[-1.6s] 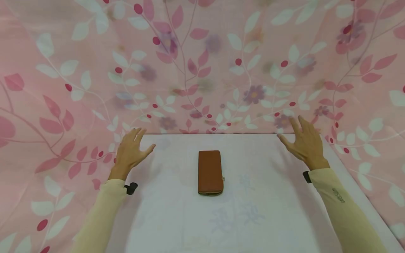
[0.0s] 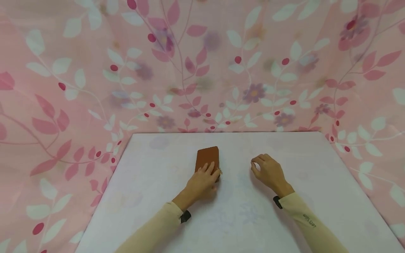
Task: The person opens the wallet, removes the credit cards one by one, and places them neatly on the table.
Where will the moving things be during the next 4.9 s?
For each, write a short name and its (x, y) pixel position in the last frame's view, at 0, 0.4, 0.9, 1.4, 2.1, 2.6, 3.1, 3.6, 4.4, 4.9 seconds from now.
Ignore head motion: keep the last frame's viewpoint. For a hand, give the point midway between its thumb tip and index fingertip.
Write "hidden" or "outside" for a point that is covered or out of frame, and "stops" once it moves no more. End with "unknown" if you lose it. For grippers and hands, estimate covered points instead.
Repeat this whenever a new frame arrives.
brown leather zip wallet: (208, 165) (217, 170) stops
left hand: (216, 178) (204, 171) (198, 170) stops
right hand: (252, 164) (232, 164) (229, 173) (211, 175) (207, 174) (211, 169) (216, 168) (221, 166) (234, 167) (249, 167)

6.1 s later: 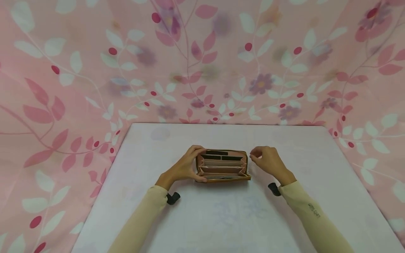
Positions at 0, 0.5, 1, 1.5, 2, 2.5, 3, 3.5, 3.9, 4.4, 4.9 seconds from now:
black card: (217, 153) (215, 153) (217, 152) hidden hidden hidden (215, 154) (216, 155) (227, 140) (251, 138) (260, 152)
right hand: (248, 158) (221, 153) (219, 154) (216, 156) (216, 158) (215, 157) (216, 154) (217, 152) (229, 135) (255, 136) (265, 151)

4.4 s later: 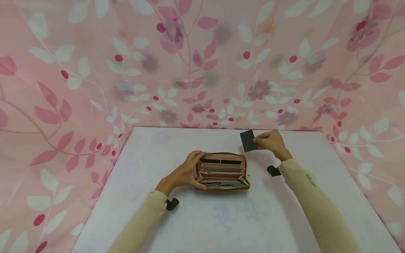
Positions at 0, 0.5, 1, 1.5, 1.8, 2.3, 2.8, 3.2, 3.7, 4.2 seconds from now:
black card: (249, 141) (258, 155) stops
right hand: (254, 140) (264, 154) (263, 157) (260, 160) (256, 154) (234, 152) (232, 163) (230, 162) (230, 157) (231, 157)

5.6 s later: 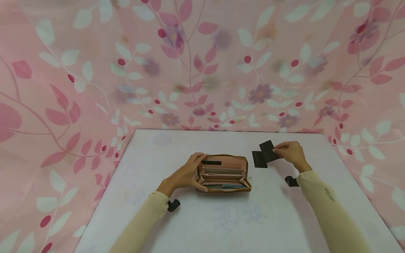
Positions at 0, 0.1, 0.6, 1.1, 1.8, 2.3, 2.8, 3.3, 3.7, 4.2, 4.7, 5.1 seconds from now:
black card: (269, 151) (271, 152) (274, 159) (271, 159) stops
black card: (211, 162) (211, 162) (211, 162) (211, 162) (211, 162) (211, 162) (210, 163) (208, 163) (210, 162) (211, 161) (220, 149) (246, 139)
right hand: (274, 150) (276, 152) (279, 159) (276, 160) (250, 147) (214, 159) (211, 163) (211, 163) (210, 162) (212, 158) (223, 147) (251, 137)

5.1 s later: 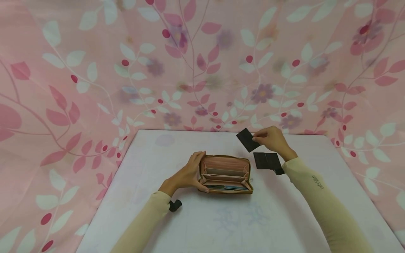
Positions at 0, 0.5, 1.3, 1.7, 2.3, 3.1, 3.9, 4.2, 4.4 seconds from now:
black card: (248, 140) (279, 146) (287, 162) stops
right hand: (253, 138) (285, 146) (293, 164) (291, 164) (289, 164) (240, 172) (234, 188) (236, 189) (237, 186)

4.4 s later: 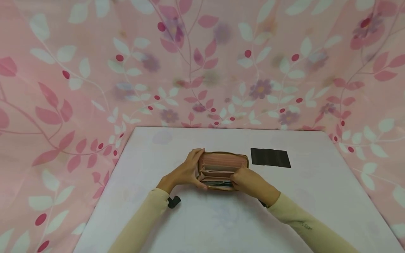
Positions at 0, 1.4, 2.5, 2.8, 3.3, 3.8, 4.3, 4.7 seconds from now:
blue card with magnetic stripe: (227, 183) (228, 180) (232, 179) (240, 169) (283, 150) (298, 157) stops
right hand: (235, 183) (241, 180) (238, 180) (245, 171) (286, 149) (304, 156) (302, 159) (301, 160)

